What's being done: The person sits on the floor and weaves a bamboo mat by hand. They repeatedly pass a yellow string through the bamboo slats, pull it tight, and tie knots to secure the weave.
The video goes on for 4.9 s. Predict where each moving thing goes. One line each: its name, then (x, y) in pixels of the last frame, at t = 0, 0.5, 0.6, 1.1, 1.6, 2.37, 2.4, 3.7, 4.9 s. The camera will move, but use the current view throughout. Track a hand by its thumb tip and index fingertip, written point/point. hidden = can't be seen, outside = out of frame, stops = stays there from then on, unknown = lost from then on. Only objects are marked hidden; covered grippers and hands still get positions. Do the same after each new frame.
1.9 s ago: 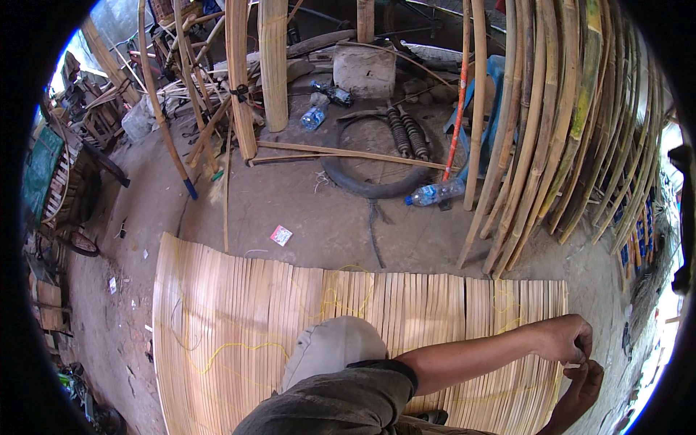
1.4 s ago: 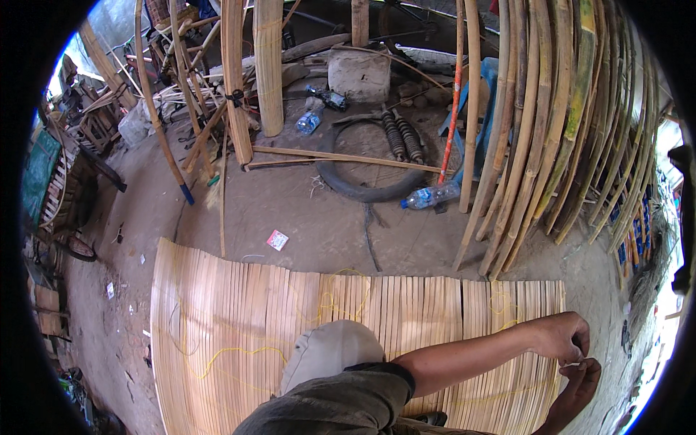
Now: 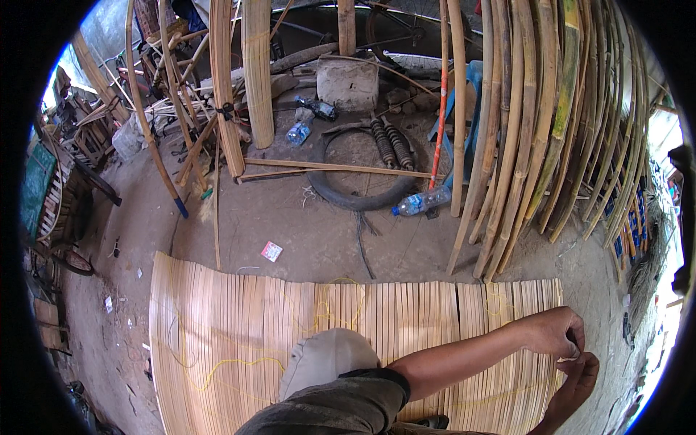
yellow string: (497, 303) (497, 303) (497, 303) (497, 303) (497, 303) (497, 303) (497, 303) (495, 334) (492, 327)
left hand: (572, 356)/(573, 348) (575, 354)/(574, 352) (574, 352)/(575, 349) (578, 345)/(578, 346) (570, 350)/(570, 350) (553, 356)/(556, 350) (554, 356)/(557, 351) (458, 345)/(454, 345) (440, 348)/(439, 343)
right hand: (583, 357)/(579, 356) (582, 358)/(580, 356) (582, 358)/(580, 356) (574, 361)/(581, 350) (569, 360)/(574, 355) (562, 364)/(565, 356) (562, 363)/(564, 355) (447, 394)/(468, 396) (446, 393)/(469, 397)

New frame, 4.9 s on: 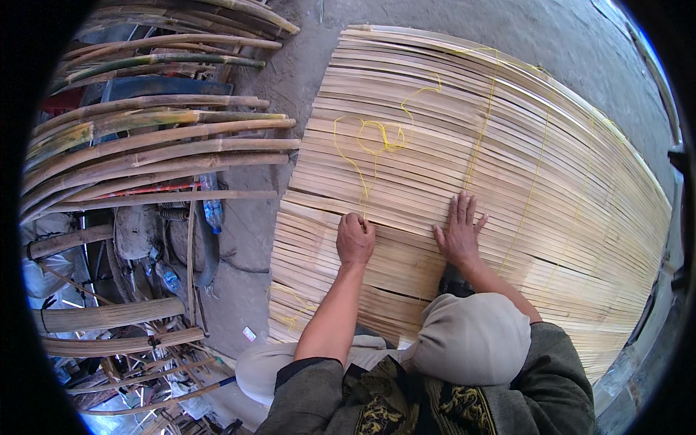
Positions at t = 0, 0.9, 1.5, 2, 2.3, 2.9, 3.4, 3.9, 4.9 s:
yellow string: (370, 141) (315, 173) (327, 170) (311, 165) (332, 177) (298, 140) (318, 167) (325, 169) (340, 175)
left hand: (365, 221)/(359, 221) (240, 132)/(240, 134) (354, 205)/(357, 211) (188, 57)/(207, 48) (345, 211)/(335, 219) (255, 84)/(272, 107) (308, 195)/(300, 201) (363, 233)/(357, 236) (323, 113)/(326, 123)

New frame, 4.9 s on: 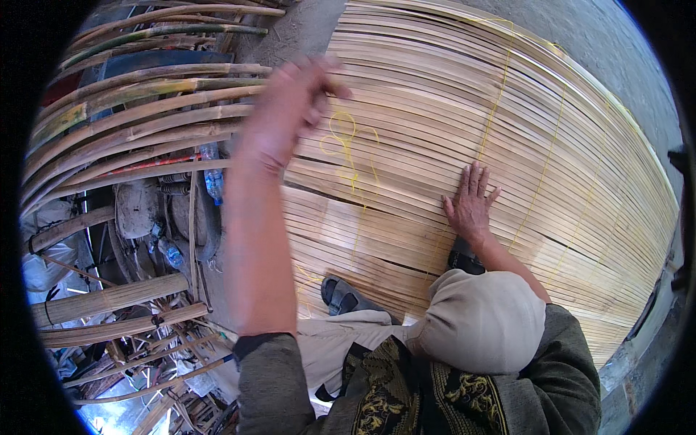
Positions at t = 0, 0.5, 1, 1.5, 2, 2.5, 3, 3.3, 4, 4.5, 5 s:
yellow string: (347, 139) (348, 153) (358, 140) (360, 137) (347, 126) (359, 117) (364, 122) (364, 121) (363, 115) (362, 116) (265, 155)
left hand: (329, 71)/(332, 82) (292, 126)/(287, 131) (367, 208)/(364, 210) (375, 206)/(369, 207) (125, 20)/(151, 14) (354, 208)/(347, 211) (366, 214)/(360, 216) (363, 216)/(357, 217) (366, 216)/(359, 215) (374, 208)/(369, 205) (86, 72)/(111, 61)

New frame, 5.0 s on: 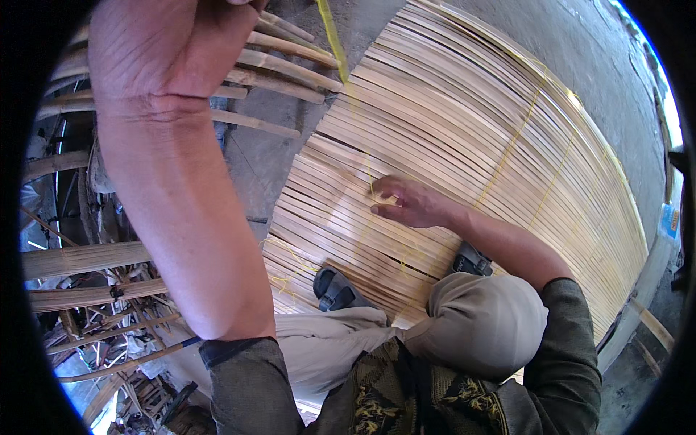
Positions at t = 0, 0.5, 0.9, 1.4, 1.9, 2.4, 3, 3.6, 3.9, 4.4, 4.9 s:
yellow string: (353, 114) (418, 232) (408, 205) (412, 211) (414, 226) (326, 188) (348, 202) (357, 185) (359, 184) (318, 224) (290, 218)
right hand: (379, 209)/(372, 191) (547, 130)/(548, 150) (414, 208)/(417, 196) (429, 201)/(432, 198) (429, 195)/(432, 192) (385, 221)/(380, 211) (418, 212)/(419, 201) (419, 215)/(419, 203) (418, 216)/(419, 203) (416, 215)/(418, 202) (372, 227)/(365, 210)

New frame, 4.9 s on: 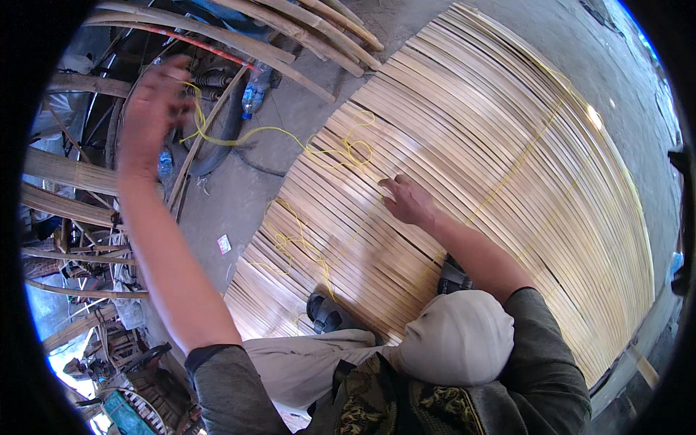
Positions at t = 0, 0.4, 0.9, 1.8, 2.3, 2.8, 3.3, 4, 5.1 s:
yellow string: (310, 148) (343, 160) (354, 160) (353, 156) (367, 153) (401, 138) (531, 142) (376, 140) (434, 139)
left hand: (176, 77)/(182, 64) (363, 202)/(357, 199) (382, 202)/(376, 201) (386, 191)/(382, 188) (392, 163)/(380, 149) (383, 208)/(367, 194) (392, 183)/(388, 191) (386, 92)/(392, 98) (347, 176)/(339, 176)
right hand: (386, 200)/(383, 183) (383, 195)/(386, 188) (403, 190)/(405, 194) (404, 196)/(405, 193) (389, 167)/(381, 157) (460, 118)/(427, 109) (638, 120)/(630, 103) (366, 190)/(357, 192) (502, 128)/(481, 138)

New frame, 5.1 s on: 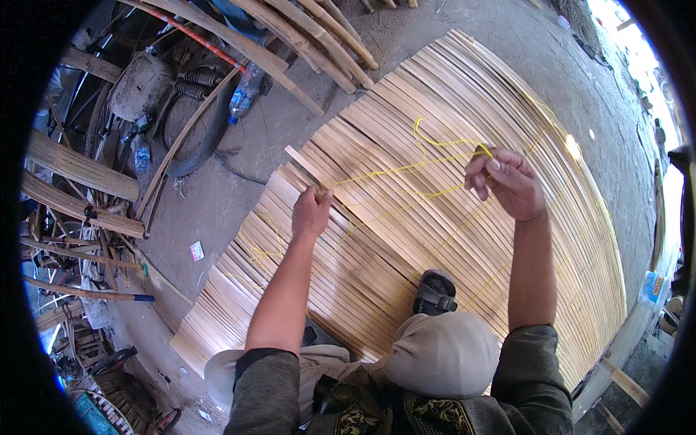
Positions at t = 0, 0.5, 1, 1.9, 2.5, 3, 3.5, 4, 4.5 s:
yellow string: (422, 163) (413, 160) (338, 135) (391, 145) (430, 183) (446, 176) (443, 181) (427, 171) (437, 174)
left hand: (329, 192)/(320, 192) (289, 117)/(287, 113) (277, 88)/(290, 102) (311, 173)/(311, 175) (335, 209)/(327, 211) (351, 228)/(344, 227) (347, 191)/(349, 189) (307, 163)/(298, 169) (345, 233)/(341, 232)
right hand: (493, 160)/(472, 168) (493, 126)/(466, 117) (401, 177)/(392, 166) (368, 158)/(357, 175) (527, 108)/(511, 102) (522, 131)/(525, 128) (362, 218)/(358, 199) (492, 118)/(477, 113) (493, 161)/(503, 149)

